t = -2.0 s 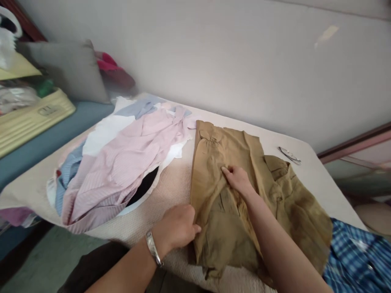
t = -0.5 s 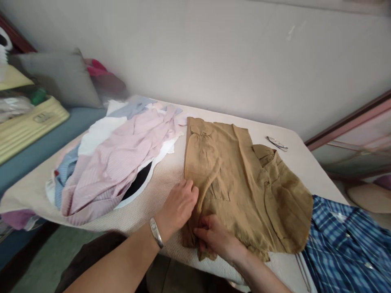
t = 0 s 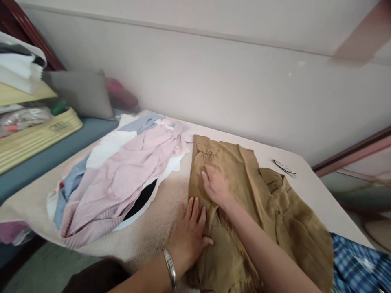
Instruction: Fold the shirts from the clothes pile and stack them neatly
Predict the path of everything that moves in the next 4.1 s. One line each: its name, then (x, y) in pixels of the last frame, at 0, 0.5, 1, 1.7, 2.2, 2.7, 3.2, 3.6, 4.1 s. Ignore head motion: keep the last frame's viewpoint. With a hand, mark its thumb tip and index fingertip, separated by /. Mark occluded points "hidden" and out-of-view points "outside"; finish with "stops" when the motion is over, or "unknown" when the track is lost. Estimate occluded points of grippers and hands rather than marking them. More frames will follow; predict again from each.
mustard brown blouse: (238, 213) (236, 207) (238, 200) (236, 194) (243, 210) (245, 220) (242, 210) stops
left hand: (213, 240)/(205, 209) (212, 236)/(208, 209) (214, 239)/(208, 210) (216, 237)/(209, 211) (214, 238)/(207, 209) (219, 210)/(212, 203) (259, 177)/(259, 175) (261, 170)/(262, 165) (258, 164)/(259, 161)
right hand: (205, 173)/(203, 169) (194, 156)/(198, 150) (187, 151)/(193, 145) (187, 161)/(193, 151) (189, 170)/(194, 162) (309, 266)/(316, 287) (312, 270)/(315, 271) (318, 285)/(324, 280) (321, 289)/(315, 287)

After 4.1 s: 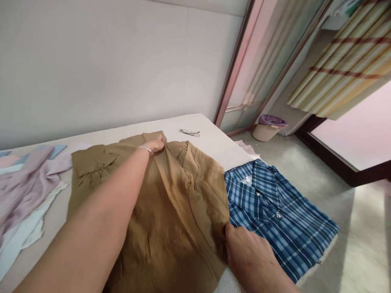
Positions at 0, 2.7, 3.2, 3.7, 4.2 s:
mustard brown blouse: (159, 210) (141, 219) (125, 221) (121, 236) (120, 241)
left hand: (165, 147)/(165, 143) (160, 143)/(158, 148) (198, 162)/(196, 162) unknown
right hand: (231, 239)/(227, 241) (160, 282)/(158, 280) (161, 282)/(157, 280) outside/(161, 271) (181, 290)/(166, 291)

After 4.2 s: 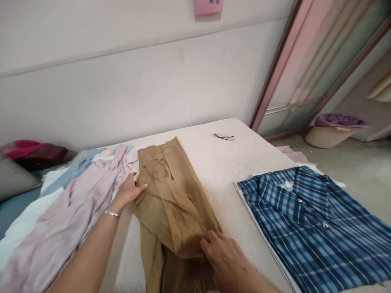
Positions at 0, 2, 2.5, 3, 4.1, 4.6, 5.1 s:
mustard brown blouse: (172, 212) (179, 206) (176, 207) (177, 207) (178, 224) (176, 220) (176, 216)
left hand: (145, 184)/(137, 175) (169, 152)/(170, 147) (188, 148)/(184, 144) (200, 165)/(192, 158) (146, 183)/(144, 172) (156, 181)/(154, 180) (140, 148)/(141, 153)

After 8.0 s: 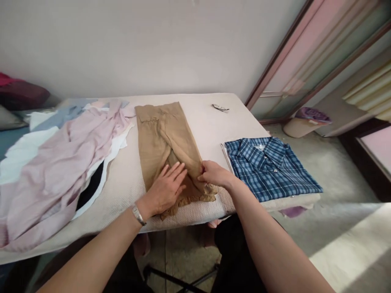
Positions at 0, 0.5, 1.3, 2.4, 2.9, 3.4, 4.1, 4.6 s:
mustard brown blouse: (171, 156) (168, 156) (169, 159) (167, 158) (167, 147) (163, 143) (167, 141) (168, 141)
left hand: (182, 185)/(188, 172) (143, 177)/(134, 187) (152, 200)/(149, 198) (172, 139)/(170, 129) (174, 127)/(169, 117) (171, 124)/(170, 120) (153, 119)/(155, 120) (153, 120)/(156, 119)
right hand: (200, 179)/(199, 175) (204, 176)/(208, 177) (202, 186)/(205, 190) (176, 187)/(177, 163) unknown

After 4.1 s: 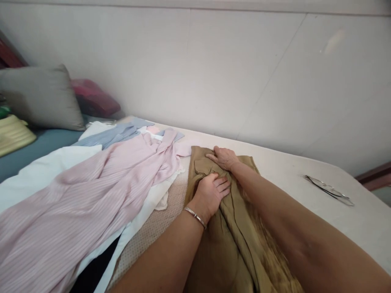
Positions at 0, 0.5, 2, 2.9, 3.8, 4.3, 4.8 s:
mustard brown blouse: (226, 216) (227, 216) (237, 246) (237, 250) (231, 249) (232, 253) (233, 255)
left hand: (218, 174)/(220, 176) (218, 174)/(221, 174) (206, 178)/(208, 175) (196, 176)/(185, 174) (195, 169)/(194, 167) (207, 174)/(204, 173) (215, 181)/(215, 172)
right hand: (207, 154)/(216, 154) (207, 153)/(214, 152) (293, 230)/(297, 239) (274, 187)/(265, 188) (245, 175)/(247, 179) (235, 187)/(234, 178) (228, 192)/(223, 175)

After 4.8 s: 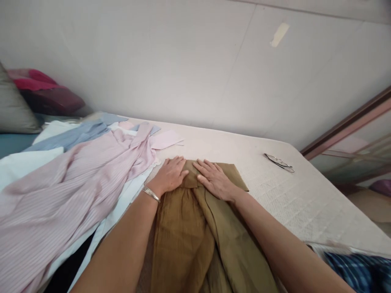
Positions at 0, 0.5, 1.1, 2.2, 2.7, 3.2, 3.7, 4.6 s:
mustard brown blouse: (203, 226) (202, 237) outside hidden outside (206, 280) (205, 278) (205, 268)
left hand: (187, 169)/(188, 161) (187, 172)/(189, 161) outside unknown

